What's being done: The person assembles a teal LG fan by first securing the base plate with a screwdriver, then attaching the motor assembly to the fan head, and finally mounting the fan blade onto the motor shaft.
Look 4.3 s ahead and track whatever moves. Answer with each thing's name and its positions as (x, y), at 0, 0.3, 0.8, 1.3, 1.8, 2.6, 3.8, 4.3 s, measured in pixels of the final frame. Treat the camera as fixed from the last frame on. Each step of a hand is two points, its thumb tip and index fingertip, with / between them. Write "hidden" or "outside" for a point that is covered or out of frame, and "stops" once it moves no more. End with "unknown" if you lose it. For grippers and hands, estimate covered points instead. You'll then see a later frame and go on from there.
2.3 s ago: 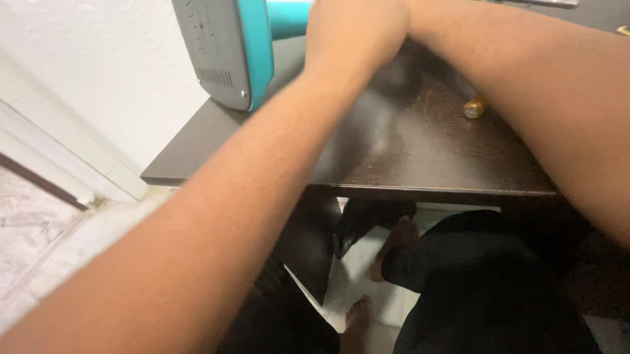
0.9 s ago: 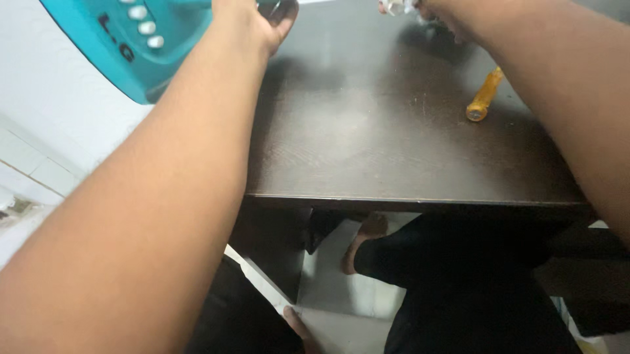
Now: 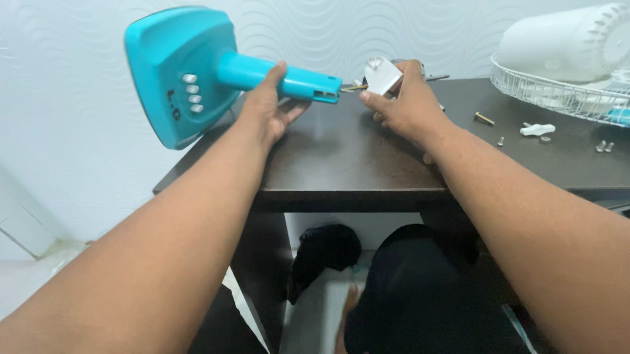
teal fan base with stand: (217, 75) (213, 82) (213, 83) (206, 84) (208, 82) stops
white plastic neck bracket: (382, 76) (360, 89) (350, 83) (351, 89) (359, 96) (356, 95) (355, 93) (359, 88)
left hand: (282, 65)/(281, 72) (279, 67)/(283, 82) (275, 70)/(277, 82) (275, 75)/(272, 85) (277, 73)/(272, 86) (278, 72)/(273, 84) stops
right hand: (364, 95)/(395, 72) (357, 113)/(371, 73) (359, 101)/(380, 71) (363, 70)/(375, 83) (368, 66)/(371, 97) (364, 72)/(368, 101) (350, 101)/(363, 96) (352, 97)/(371, 86)

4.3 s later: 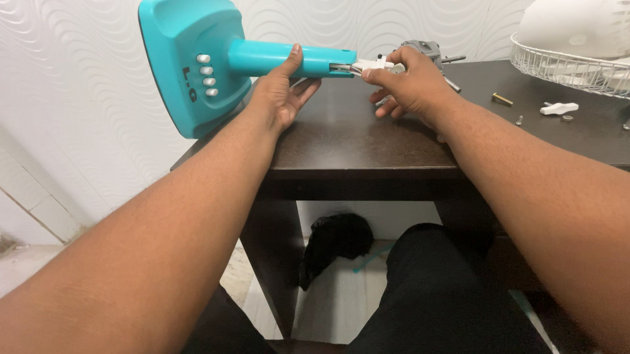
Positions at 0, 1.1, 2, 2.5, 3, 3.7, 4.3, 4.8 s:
teal fan base with stand: (226, 61) (236, 51) (233, 38) stops
white plastic neck bracket: (374, 66) (374, 75) (370, 81) (372, 77) (372, 77) (369, 93) (372, 90) (361, 101)
long brass bolt: (502, 98) (502, 98) (502, 98) (502, 98) (502, 98) (434, 74) (375, 52) (359, 79)
left hand: (301, 47)/(289, 63) (312, 52)/(299, 60) (337, 52)/(339, 51) (336, 57)/(332, 62) (336, 59)/(333, 63) (337, 64)/(334, 66) (337, 65)/(336, 65) (339, 65)/(341, 68)
right hand: (367, 74)/(386, 65) (369, 89)/(380, 73) (365, 70)/(383, 66) (358, 92)/(380, 68) (359, 99)/(386, 67) (504, 92)/(510, 85) (385, 52)/(390, 48) (362, 81)/(363, 79)

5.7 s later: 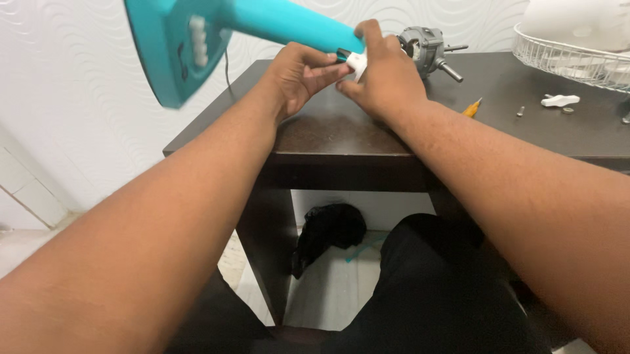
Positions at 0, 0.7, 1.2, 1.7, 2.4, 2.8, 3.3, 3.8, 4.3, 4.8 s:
teal fan base with stand: (228, 20) (280, 20) (256, 14) (255, 8) (261, 3) (265, 7) (269, 14) (263, 11) stops
white plastic neck bracket: (356, 65) (368, 62) (366, 64) (371, 81) (373, 85) (369, 90) (360, 99) (359, 97) (358, 101) hidden
long brass bolt: hidden (346, 53) (349, 50) (353, 72) (356, 72) (355, 74) hidden hidden hidden hidden
small metal nut: (567, 110) (567, 110) (567, 110) hidden hidden (378, 44) (350, 67) (350, 71) stops
left hand: (331, 53)/(334, 45) (334, 39)/(327, 37) (337, 47)/(332, 47) (343, 60)/(337, 59) (346, 65)/(343, 65) stops
right hand: (340, 90)/(358, 34) (371, 33)/(351, 56) (379, 30)/(378, 51) (565, 115)/(566, 109) (544, 129)/(563, 128) (388, 43)/(396, 48) (356, 74)/(360, 63) (357, 76)/(360, 69) (353, 82)/(367, 75) (355, 84)/(366, 74)

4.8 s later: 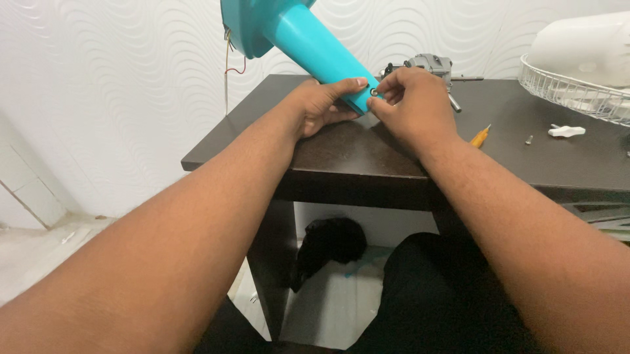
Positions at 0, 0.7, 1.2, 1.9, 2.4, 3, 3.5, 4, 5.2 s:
teal fan base with stand: (285, 26) (286, 27) (286, 28) (286, 30) (288, 31) (287, 30) (288, 29) (287, 34) (248, 35)
white plastic neck bracket: hidden hidden hidden hidden (388, 105) (386, 104) (385, 104) (373, 95) (367, 101)
left hand: (365, 82)/(360, 86) (365, 83)/(357, 86) (364, 82)/(358, 87) (362, 81)/(361, 87) (364, 81)/(361, 86) (364, 82)/(359, 86) (363, 81)/(360, 86) (358, 67)/(355, 82) (353, 62)/(354, 61)
right hand: (371, 102)/(383, 94) (373, 102)/(386, 95) (370, 105)/(384, 98) (368, 107)/(385, 104) (367, 111)/(382, 95) (366, 111)/(382, 98) (365, 112)/(381, 95) (362, 109)/(378, 80) (388, 62)/(372, 93)

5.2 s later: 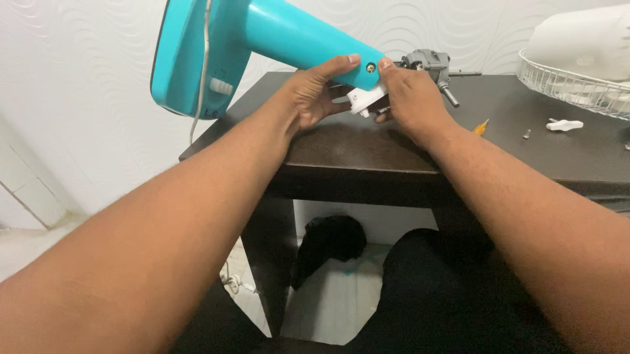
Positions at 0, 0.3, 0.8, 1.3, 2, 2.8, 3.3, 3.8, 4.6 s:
teal fan base with stand: (246, 33) (251, 27) (250, 19) (250, 23) (246, 15) (242, 21) (247, 21) stops
orange-handled screwdriver: hidden hidden (448, 117) (411, 83) (393, 81) (398, 77) (402, 84) (406, 79) (403, 87)
long brass bolt: (371, 68) (376, 74) (370, 79) (372, 83) (372, 79) (373, 79) (373, 78) (377, 81) (376, 84)
left hand: (352, 60)/(352, 60) (363, 60)/(365, 59) (360, 69)/(356, 63) (362, 71)/(360, 65) (364, 69)/(360, 65) (365, 72)/(359, 65) (365, 71)/(359, 66) (366, 74)/(362, 65) (368, 76)/(364, 66)
right hand: (386, 60)/(371, 92) (400, 54)/(401, 70) (456, 120)/(472, 117) (413, 87)/(410, 75) (406, 66)/(411, 85) (424, 50)/(428, 64) (404, 85)/(422, 82) (408, 82)/(421, 75) (396, 87)/(417, 73)

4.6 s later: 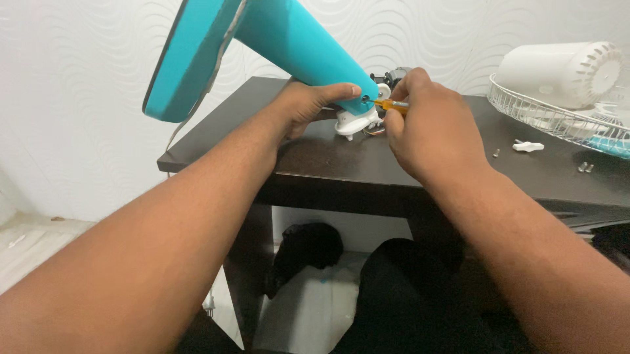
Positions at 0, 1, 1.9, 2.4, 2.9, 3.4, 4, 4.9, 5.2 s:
right hand: (385, 105)/(404, 93) (390, 105)/(401, 96) (391, 109)/(406, 103) (391, 109)/(397, 112) (397, 100)/(406, 98) (400, 104)/(409, 119) (398, 96)/(408, 110) (389, 104)/(400, 87) (397, 101)/(397, 110)

